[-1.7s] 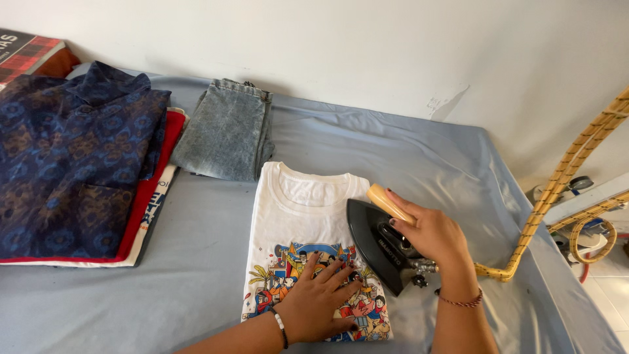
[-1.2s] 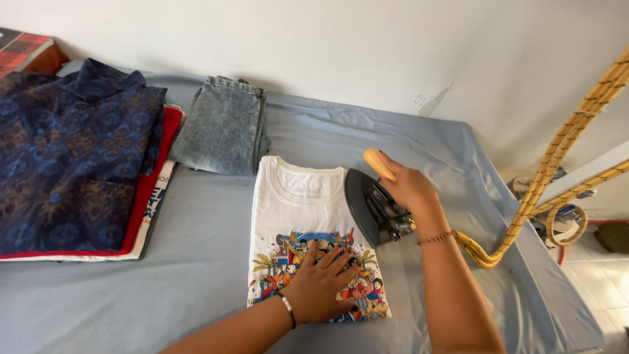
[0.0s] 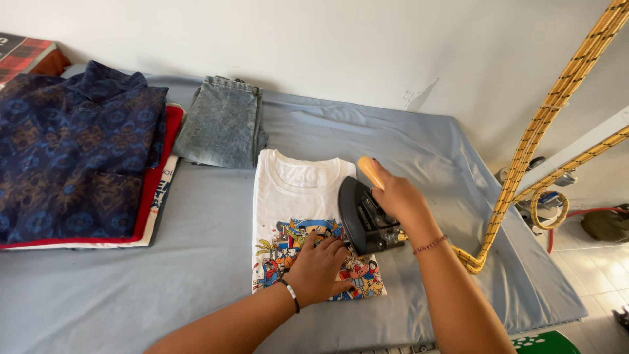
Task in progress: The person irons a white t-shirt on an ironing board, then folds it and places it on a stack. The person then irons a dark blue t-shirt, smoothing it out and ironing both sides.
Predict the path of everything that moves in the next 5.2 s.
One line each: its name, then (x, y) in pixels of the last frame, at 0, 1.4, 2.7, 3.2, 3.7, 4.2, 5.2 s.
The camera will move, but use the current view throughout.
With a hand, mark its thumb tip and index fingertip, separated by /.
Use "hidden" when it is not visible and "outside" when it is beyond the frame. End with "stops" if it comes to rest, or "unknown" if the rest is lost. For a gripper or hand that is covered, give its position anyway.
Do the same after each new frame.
black iron with wooden handle: (370, 211) (355, 235) (334, 227) (333, 223) (330, 226) (321, 215) (299, 229)
left hand: (349, 288)/(343, 250) (351, 295)/(340, 277) (335, 290)/(337, 284) (333, 257)/(329, 257) (254, 182)/(251, 186) stops
right hand: (375, 192)/(376, 158) (368, 222)/(357, 186) (346, 218)/(330, 187) (340, 216)/(322, 183) (348, 214)/(333, 186) (333, 201)/(320, 171) (312, 214)/(293, 185)

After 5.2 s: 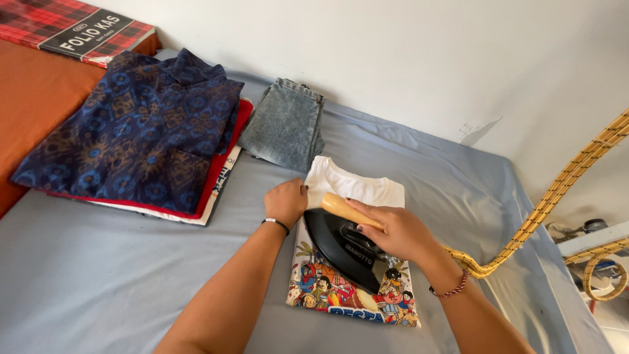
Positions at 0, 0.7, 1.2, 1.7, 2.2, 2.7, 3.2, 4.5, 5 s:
black iron with wooden handle: (347, 243) (340, 227) (334, 210) (342, 219) (364, 235) (372, 224) (382, 214) (421, 256) (421, 282)
left hand: (304, 186)/(300, 190) (318, 291)/(326, 262) (316, 294)/(324, 265) (314, 296)/(319, 262) (314, 296)/(318, 263) (313, 296)/(318, 264) (311, 295)/(317, 264) (309, 296)/(315, 261) (315, 295)/(319, 262)
right hand: (362, 231)/(348, 198) (354, 204)/(347, 177) (342, 185)/(341, 157) (354, 196)/(351, 168) (378, 216)/(372, 186) (385, 209)/(382, 179) (396, 193)/(398, 169) (436, 239)/(442, 210) (439, 270)/(435, 239)

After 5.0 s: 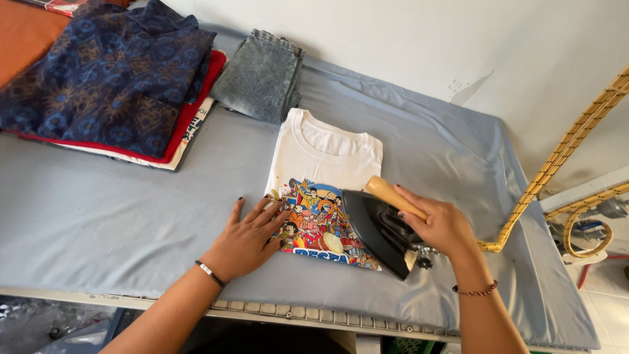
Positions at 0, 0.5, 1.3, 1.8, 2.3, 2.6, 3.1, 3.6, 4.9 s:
black iron with wooden handle: (383, 227) (396, 181) (393, 173) (405, 223) (429, 268) (385, 233) (348, 194) (344, 212) (325, 181)
left hand: (280, 239)/(285, 210) (283, 241)/(288, 211) (282, 241)/(287, 209) (281, 241)/(287, 210) (277, 242)/(291, 219) (277, 241)/(291, 220) (277, 239)/(294, 220) (276, 240)/(295, 220) (275, 239)/(289, 211)
right hand: (401, 215)/(399, 186) (409, 163)/(415, 139) (407, 155)/(412, 131) (422, 208)/(424, 179) (450, 258)/(459, 228) (405, 222)/(408, 189) (357, 172)/(359, 149) (358, 198)/(351, 170) (331, 161)/(328, 137)

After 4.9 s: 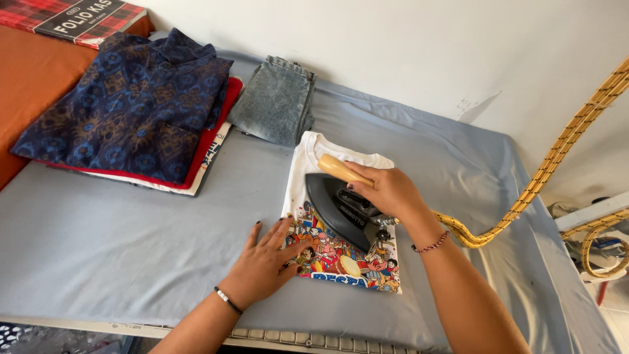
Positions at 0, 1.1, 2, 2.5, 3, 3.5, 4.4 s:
black iron with wooden handle: (344, 206) (411, 230) (470, 246) stops
white t-shirt with colorful print: (324, 231) (324, 231) (354, 232) (353, 237) (347, 226) (346, 222) (190, 118)
left hand: (296, 267)/(309, 238) (300, 278)/(306, 240) (296, 245)/(281, 230) (293, 237)/(303, 236) (294, 238)/(300, 238) (301, 219)/(308, 212) (76, 23)/(107, 40)
right hand: (351, 187)/(346, 163) (428, 212)/(432, 190) (388, 280)/(403, 264) (381, 294)/(383, 264) (403, 270)/(391, 258) (398, 251)/(388, 245) (344, 71)/(316, 90)

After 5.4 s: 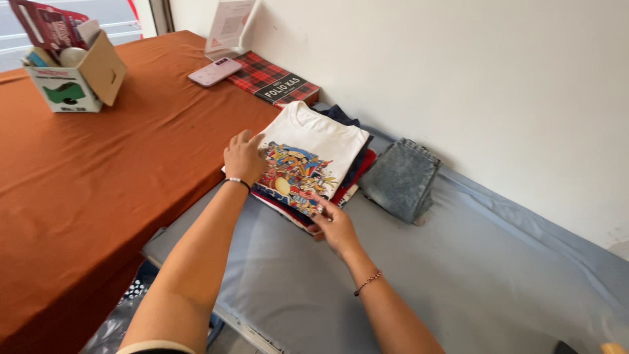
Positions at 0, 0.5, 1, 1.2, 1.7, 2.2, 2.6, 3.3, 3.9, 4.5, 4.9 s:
white t-shirt with colorful print: (303, 157) (316, 171) stops
dark blue t-shirt: hidden hidden hidden outside outside outside outside (448, 315) (436, 284) (471, 275) (465, 272)
left hand: (263, 153)/(263, 134) (319, 202)/(316, 175) (418, 334)/(425, 297) outside outside outside outside (437, 255)/(441, 257) (426, 231)/(425, 213) (472, 332)/(465, 310) (449, 289)/(451, 284)
right hand: (313, 216)/(314, 195) (377, 305)/(379, 277) outside outside outside outside outside (542, 308)/(551, 303) (526, 273)/(515, 273) (540, 284)/(557, 262) (536, 284)/(551, 261)

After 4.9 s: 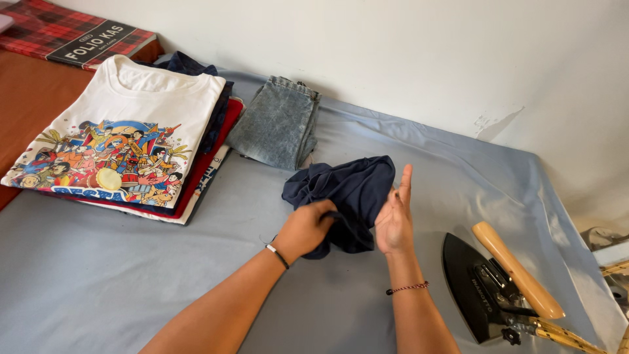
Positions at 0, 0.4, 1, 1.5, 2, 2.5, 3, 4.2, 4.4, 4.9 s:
dark blue t-shirt: (344, 200) (338, 196) (330, 200) (328, 196) (336, 199) (328, 210) (326, 214) (335, 224) (330, 227) (317, 218)
left hand: (330, 220)/(332, 215) (316, 188)/(321, 193) (293, 176)/(300, 179) (290, 175)/(296, 177) (334, 218)/(338, 198) (320, 196)/(321, 192) (320, 196)/(324, 195) (333, 248)/(338, 228) (332, 221)/(339, 214) (314, 191)/(320, 179)
right hand: (393, 191)/(407, 166) (330, 230)/(371, 170) (349, 200)/(361, 199) (365, 194)/(366, 195) (354, 203)/(354, 204) (354, 206)/(354, 203) (357, 214)/(347, 206) (364, 216)/(357, 191) (364, 203)/(368, 178) (335, 216)/(338, 208)

